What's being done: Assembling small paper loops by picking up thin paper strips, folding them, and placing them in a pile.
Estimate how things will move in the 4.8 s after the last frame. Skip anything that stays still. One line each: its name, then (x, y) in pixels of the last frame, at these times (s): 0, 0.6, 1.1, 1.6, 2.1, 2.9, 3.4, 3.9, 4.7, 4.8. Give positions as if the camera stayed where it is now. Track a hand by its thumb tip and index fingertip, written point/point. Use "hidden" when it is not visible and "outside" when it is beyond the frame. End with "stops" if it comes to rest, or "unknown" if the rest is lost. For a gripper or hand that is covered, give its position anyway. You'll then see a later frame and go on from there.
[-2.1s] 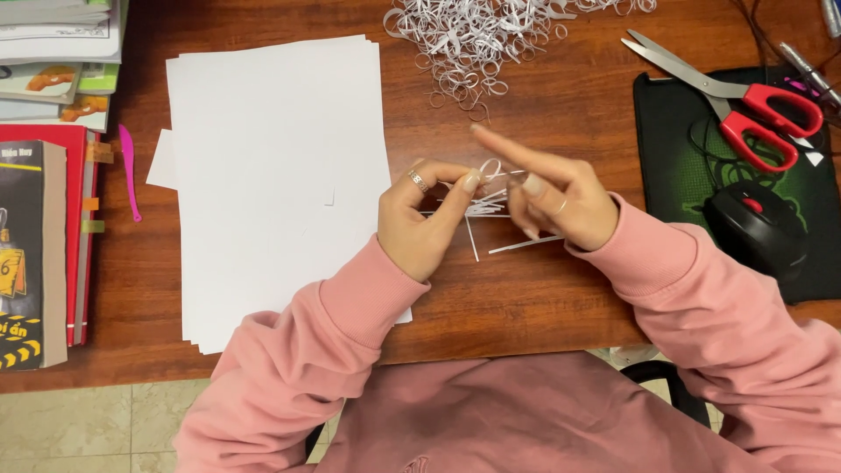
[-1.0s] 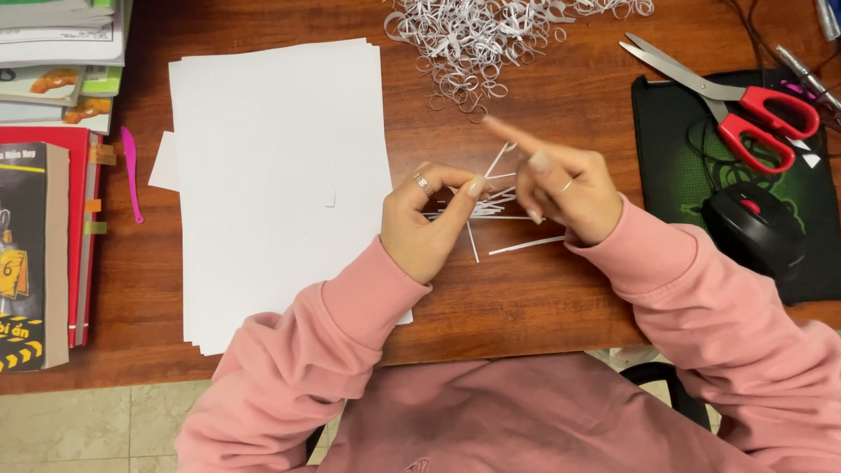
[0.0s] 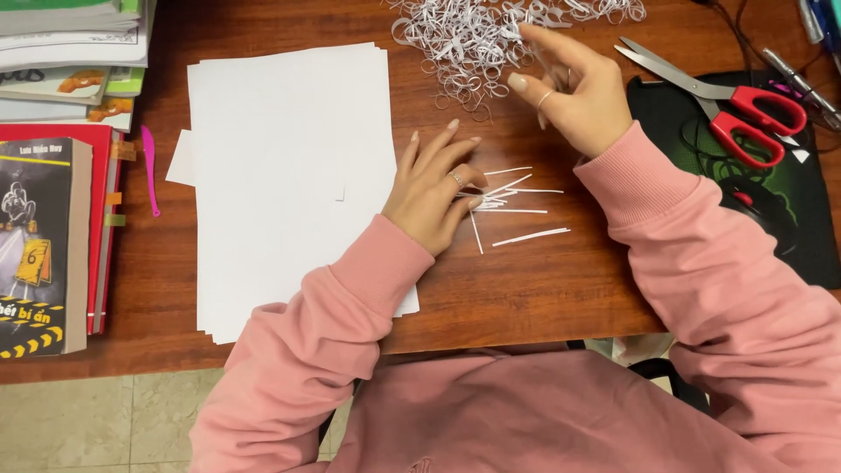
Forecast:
metal tweezers: (557, 74) (563, 145) (557, 165) (511, 179) (513, 175) (535, 150) (521, 168) (541, 146) (522, 172) (507, 182)
thin white paper strip: hidden (469, 194) (488, 180) (490, 173) (493, 170) (504, 155) (489, 175) (505, 150) (484, 165) (487, 172)
left hand: (475, 199)/(479, 190) (483, 202)/(472, 189) (482, 171)/(466, 172) (480, 170)/(471, 171) (480, 166)/(480, 167) (485, 171)/(484, 172) (481, 171)/(481, 172) stops
right hand: (511, 81)/(519, 28) (524, 153)/(520, 110) (528, 172)/(510, 120) (512, 177)/(480, 154) (516, 174)/(480, 148) (538, 149)/(507, 118) (522, 165)/(491, 137) (543, 143)/(511, 112) (525, 174)/(489, 134) (508, 180)/(476, 154)

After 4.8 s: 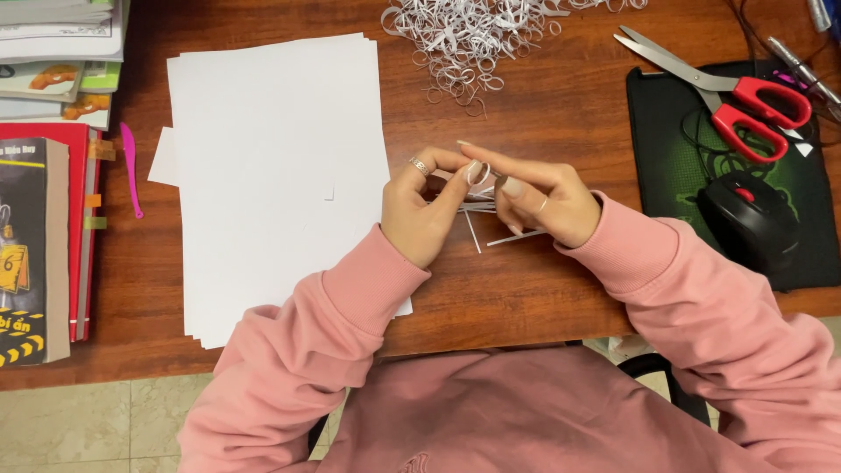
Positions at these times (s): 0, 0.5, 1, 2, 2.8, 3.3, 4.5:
metal tweezers: (502, 181) (507, 172) (505, 173) (513, 166) (542, 151) (547, 120) (537, 157)
thin white paper strip: (481, 171) (486, 164) (483, 166) (487, 157) (481, 171) (490, 140) hidden
left hand: (472, 167)/(475, 166) (475, 166)/(476, 167) (475, 165)/(476, 167) (476, 168)/(477, 169) (477, 175)/(479, 177) (472, 175)/(479, 181) (482, 182)/(462, 181)
right hand: (502, 180)/(469, 152) (510, 169)/(476, 141) (510, 173)/(478, 143) (515, 163)/(482, 134) (519, 173)/(494, 124) (495, 134)/(506, 131) (508, 177)/(505, 156)

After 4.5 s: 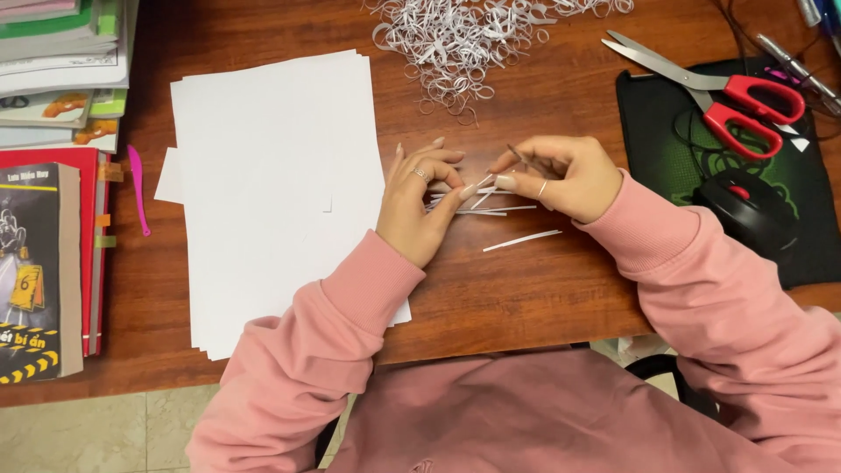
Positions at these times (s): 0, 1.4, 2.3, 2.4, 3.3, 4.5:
metal tweezers: (527, 163) (572, 148) (503, 172) (492, 174) (538, 135) (488, 184)
thin white paper strip: (484, 184) (505, 180) (483, 148) (489, 155) (474, 176) (466, 180)
left hand: (474, 190)/(455, 189) (478, 188)/(481, 194) (460, 173)/(466, 173) (467, 176)/(471, 176) stops
right hand: (500, 184)/(496, 164) (529, 159)/(532, 162) (514, 168)/(477, 149) (501, 171)/(465, 154) (545, 124)/(501, 106) (494, 184)/(461, 162)

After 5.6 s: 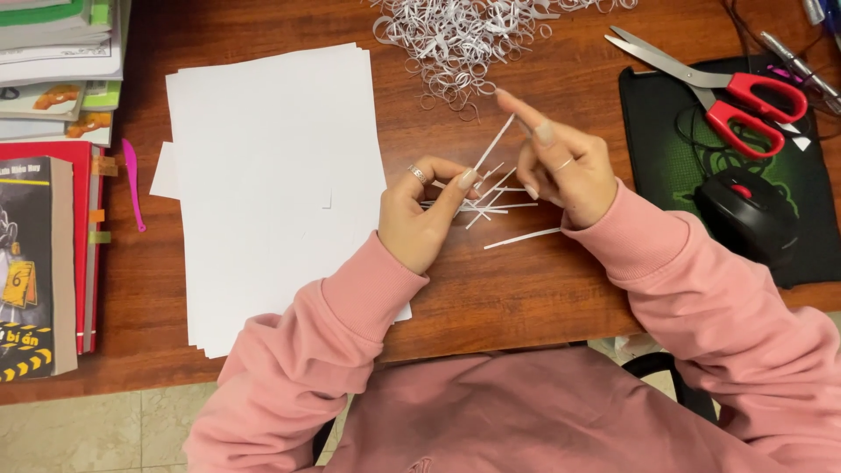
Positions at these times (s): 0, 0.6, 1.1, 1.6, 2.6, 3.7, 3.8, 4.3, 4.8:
metal tweezers: (530, 130) (525, 149) (509, 162) (503, 171) (490, 181) (540, 122) (546, 122) (529, 126) (544, 57)
thin white paper strip: (491, 145) (469, 171) (471, 174) (471, 170) (471, 177) (481, 172) (473, 173) (487, 156) hidden
left hand: (470, 174)/(474, 176) (465, 171)/(469, 173) (464, 170)/(468, 172) (463, 170)/(469, 172) (470, 175)/(476, 177) (471, 178)/(472, 191) (470, 178)/(473, 185) (467, 179)/(480, 184) (485, 227)/(468, 177)
right hand: (538, 128)/(502, 100) (532, 145)/(494, 112) (519, 166)/(481, 124) (510, 172)/(474, 138) (498, 180)/(464, 159) (548, 117)/(514, 82) (561, 120)/(509, 88) (487, 150)/(496, 144) (517, 73)/(515, 36)

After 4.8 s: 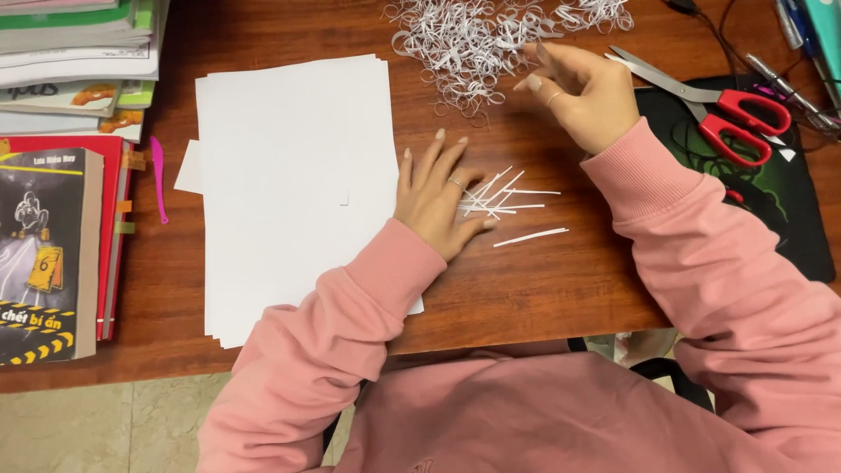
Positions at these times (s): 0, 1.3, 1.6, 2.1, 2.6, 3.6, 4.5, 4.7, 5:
metal tweezers: (555, 68) (582, 136) (579, 143) (589, 134) (508, 179) (520, 179) (518, 175) (545, 138) (505, 181)
thin white paper strip: hidden (520, 162) (516, 173) (520, 166) (500, 180) (496, 169) (489, 167) (492, 177) (486, 178)
left hand: (497, 225)/(481, 178) (488, 188)/(481, 183) (489, 176)/(493, 168) (495, 187)/(493, 186) (492, 178)/(494, 178) (490, 174)/(494, 174) (488, 171)/(491, 170) (491, 178)/(493, 181) (487, 173)/(490, 175)
right hand: (530, 82)/(528, 49) (541, 150)/(542, 143) (548, 160)/(546, 151) (550, 149)/(548, 140) (517, 178)/(485, 164) (520, 180)/(487, 148) (523, 173)/(486, 142) (548, 132)/(515, 108) (509, 183)/(478, 160)

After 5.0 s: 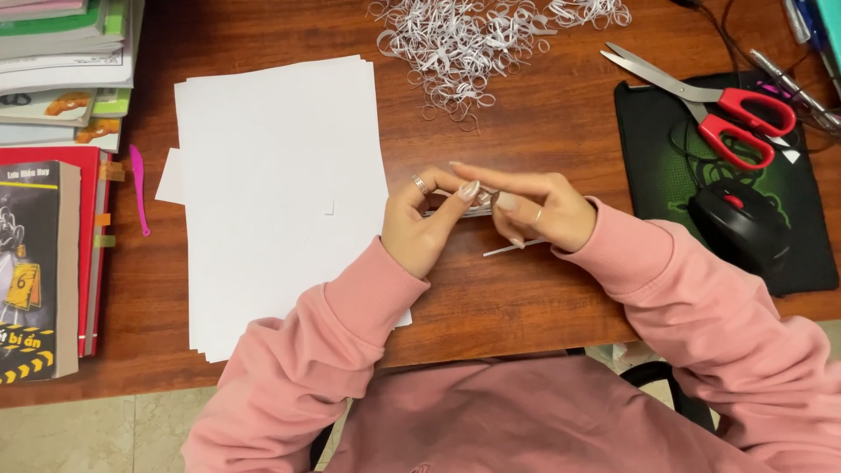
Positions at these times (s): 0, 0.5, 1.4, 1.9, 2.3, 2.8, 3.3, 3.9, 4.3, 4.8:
metal tweezers: (490, 193) (489, 189) (490, 189) (530, 179) (558, 125) (559, 132) (552, 152) (569, 136) (492, 187) (489, 182)
thin white paper strip: (470, 189) (471, 189) (470, 189) (491, 196) (498, 143) stops
thin white paper strip: hidden hidden hidden hidden hidden hidden (485, 179) (514, 169) (508, 146) (513, 148)
left hand: (471, 184)/(475, 186) (473, 185)/(477, 188) (473, 186)/(476, 186) (492, 207)/(492, 211) (471, 192)/(472, 186) (471, 204)/(458, 206) (470, 185)/(458, 183) (481, 195)/(477, 198) (470, 180)/(472, 180) (470, 179)/(473, 181)
right hand: (494, 196)/(462, 170) (498, 191)/(465, 171) (497, 193)/(464, 171) (492, 198)/(489, 178) (521, 134)/(544, 55) (524, 145)/(534, 76) (509, 163)/(507, 154) (525, 150)/(528, 149) (502, 190)/(466, 167) (505, 188)/(466, 167)

